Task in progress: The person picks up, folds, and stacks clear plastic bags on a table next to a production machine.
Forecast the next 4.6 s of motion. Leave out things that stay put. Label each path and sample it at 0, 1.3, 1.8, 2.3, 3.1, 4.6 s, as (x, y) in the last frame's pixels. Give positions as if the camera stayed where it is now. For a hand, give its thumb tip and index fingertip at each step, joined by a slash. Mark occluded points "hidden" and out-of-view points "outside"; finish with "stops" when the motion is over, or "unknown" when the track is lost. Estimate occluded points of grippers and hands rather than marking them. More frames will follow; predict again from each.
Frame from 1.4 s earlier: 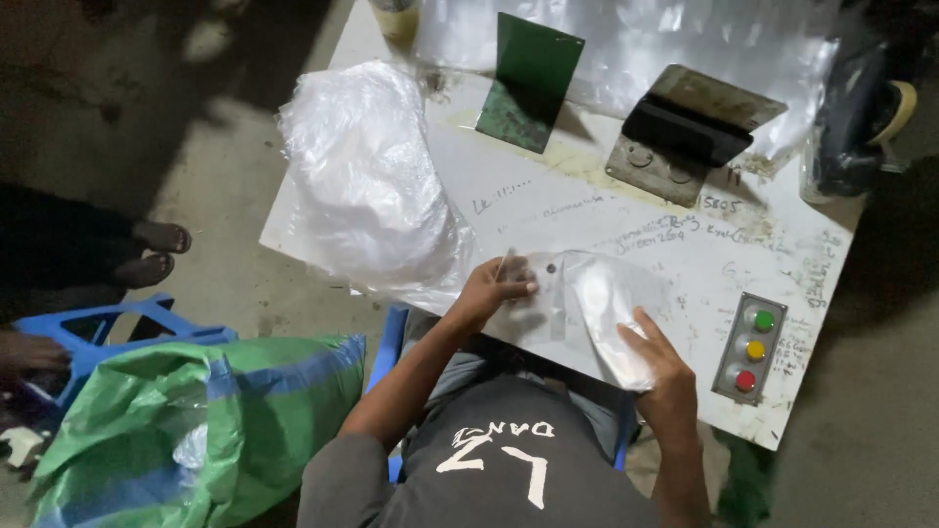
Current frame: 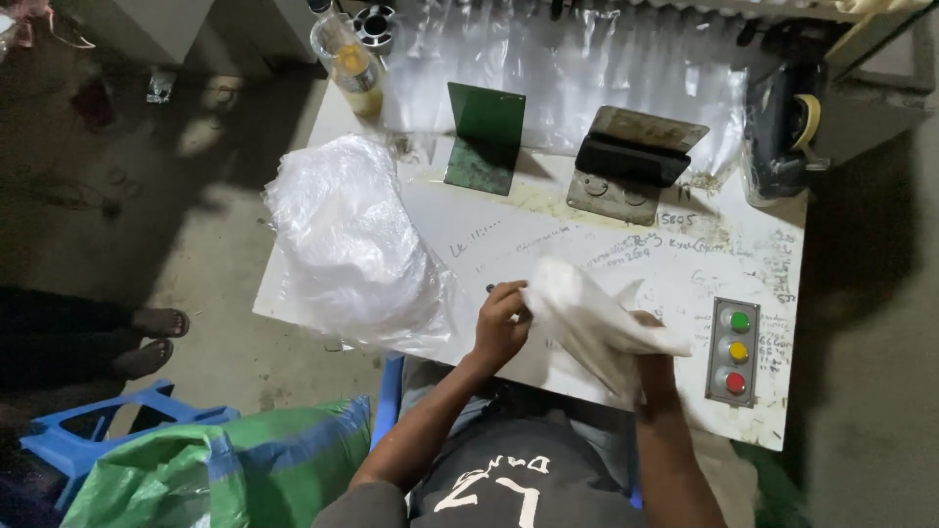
folded bundle of clear plastic bags: (594, 323) (536, 321) (547, 319) (551, 366) (536, 384) (571, 345)
thin clear wrapping bag: (565, 337) (553, 319) (554, 317) (552, 351) (536, 381) (571, 345)
left hand: (533, 302)/(531, 309) (547, 360)/(546, 320) (537, 316)/(546, 284) (551, 319)/(550, 292) (541, 342)/(527, 349) (573, 342)/(569, 343)
right hand: (624, 256)/(633, 258) (632, 288)/(639, 268) (544, 307)/(570, 264) (570, 320)/(580, 293) (570, 340)/(569, 338) (558, 355)/(571, 302)

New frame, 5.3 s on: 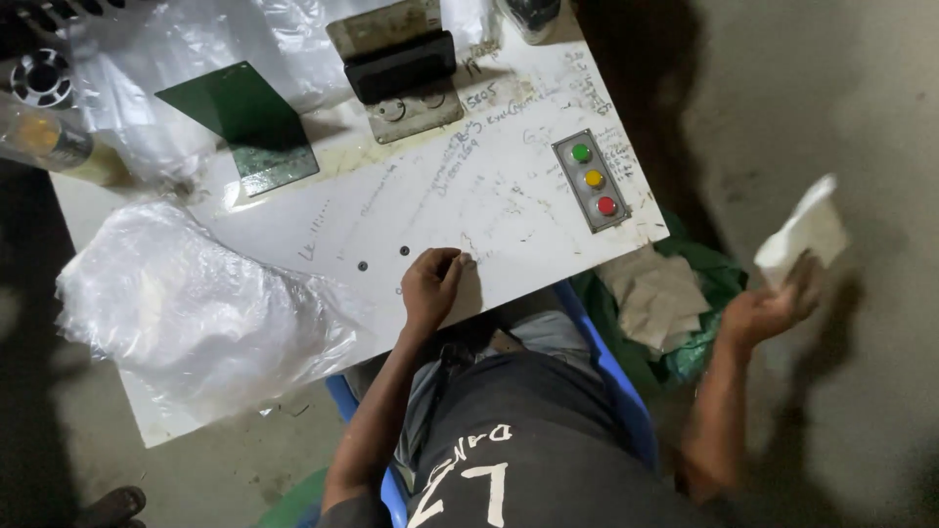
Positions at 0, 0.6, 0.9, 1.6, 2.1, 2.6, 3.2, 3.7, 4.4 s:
stack of clear plastic bags: (176, 66) (176, 66) (176, 66) (176, 66) (163, 49) (106, 95) (419, 271) (379, 167) (395, 256)
stack of clear plastic bags: (345, 22) (345, 22) (345, 22) (345, 22) outside (488, 71) (488, 126) stops
left hand: (464, 259)/(461, 257) (448, 268)/(444, 269) (337, 234)/(333, 228) (81, 123)/(145, 144) (165, 69)/(167, 89) (208, 182)/(159, 171) (366, 272)/(377, 272) (372, 225)/(367, 220) (358, 245)/(358, 239)
right hand: (772, 279)/(798, 261) (686, 181)/(687, 174) (464, 246)/(459, 215) outside outside (537, 152)/(513, 108) (496, 209)/(466, 232) (434, 211)/(425, 192) (428, 276)/(400, 240)

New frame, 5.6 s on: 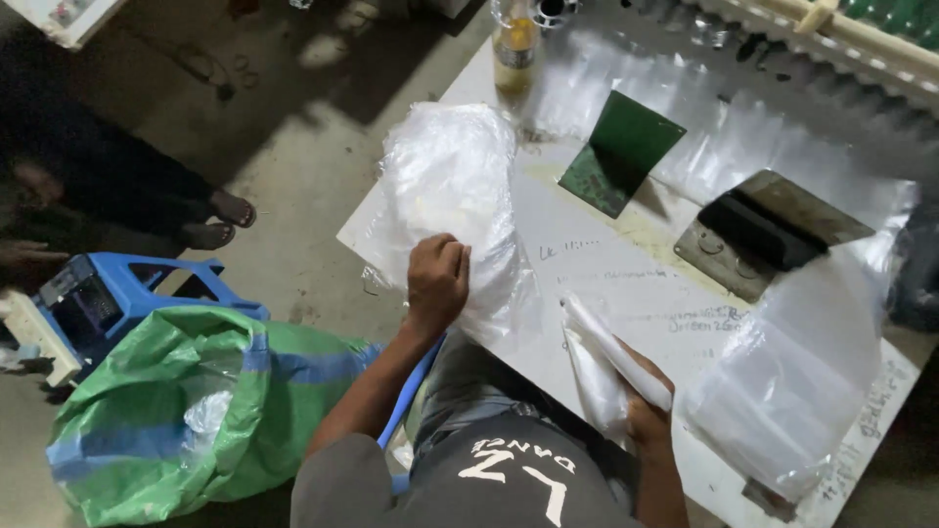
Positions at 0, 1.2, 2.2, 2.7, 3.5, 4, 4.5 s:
stack of clear plastic bags: (609, 370) (701, 366) (669, 361) (647, 326) (629, 325) (637, 314) (655, 316)
thin clear wrapping bag: (448, 220) (611, 319) (686, 324) (660, 326) (662, 330) (663, 316) (685, 323)
left hand: (470, 254)/(465, 260) (562, 302)/(560, 298) (610, 318)/(638, 309) (670, 397)/(670, 396) (618, 325)/(615, 280) (597, 306)/(607, 272) (584, 300)/(588, 273)
right hand: (637, 406)/(640, 361) (707, 392)/(722, 370) (649, 379)/(655, 356) (672, 360)/(666, 345) (718, 329)/(717, 314) (613, 316)/(650, 284) (894, 365)/(880, 368)

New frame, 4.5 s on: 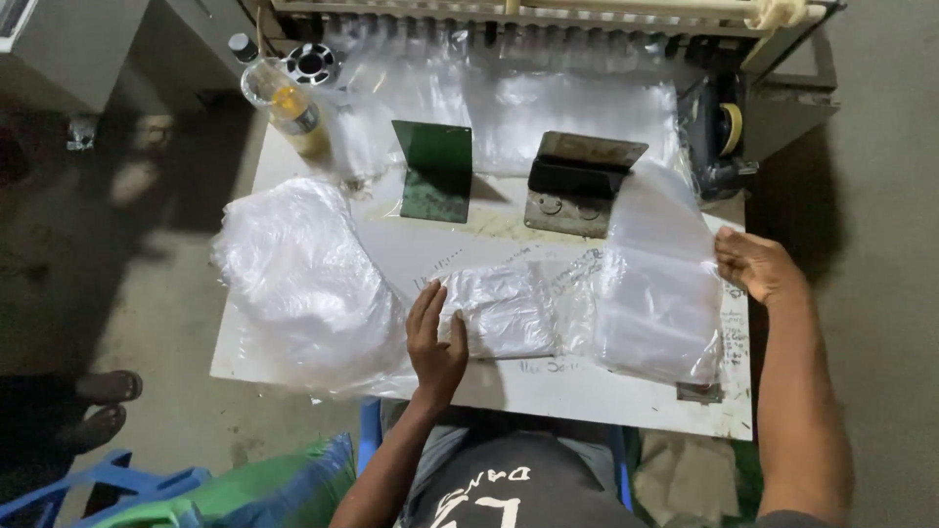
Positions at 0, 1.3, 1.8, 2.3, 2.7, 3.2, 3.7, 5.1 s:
stack of clear plastic bags: (496, 311) (466, 352) (466, 352) (466, 352) (466, 352) (464, 380) (467, 415) (526, 379)
stack of clear plastic bags: (660, 282) (533, 488) (509, 351) (484, 336) (489, 326) (501, 346) (506, 370) (542, 351)
thin clear wrapping bag: (511, 311) (475, 355) (475, 355) (475, 355) (475, 355) (462, 381) (465, 426) (532, 387)
thin clear wrapping bag: hidden hidden hidden hidden hidden hidden (303, 308) (506, 376)
left hand: (458, 313)/(446, 289) (527, 428)/(544, 426) (480, 356)/(471, 317) (490, 315)/(472, 278) (479, 311)/(442, 280) (483, 337)/(455, 309) (307, 328)/(306, 333) (513, 327)/(503, 328)
right hand: (719, 231)/(715, 237) (596, 497)/(503, 434) (543, 345)/(542, 324) (433, 344)/(431, 303) (531, 307)/(563, 288) (521, 338)/(521, 330) (532, 369)/(519, 342) (571, 359)/(567, 347)

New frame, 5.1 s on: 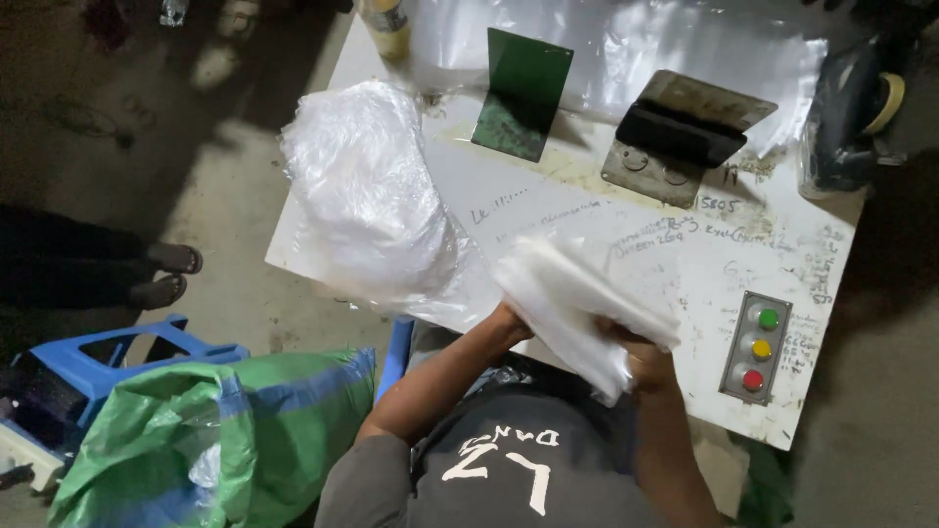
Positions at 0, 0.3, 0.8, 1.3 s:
stack of clear plastic bags: (572, 323) (598, 298) (599, 308) (560, 268)
stack of clear plastic bags: (587, 305) (597, 291) (599, 310) (565, 266)
thin clear wrapping bag: (580, 330) (603, 302) (599, 308) (559, 268)
thin clear wrapping bag: (543, 323) (572, 330) (593, 262) (572, 272)
left hand: (561, 276)/(550, 274) (546, 278)/(542, 268) (562, 290)/(563, 290) (603, 336)/(603, 340)
right hand: (613, 322)/(610, 310) (621, 355)/(609, 298) (588, 318)/(597, 292) (633, 299)/(627, 302)

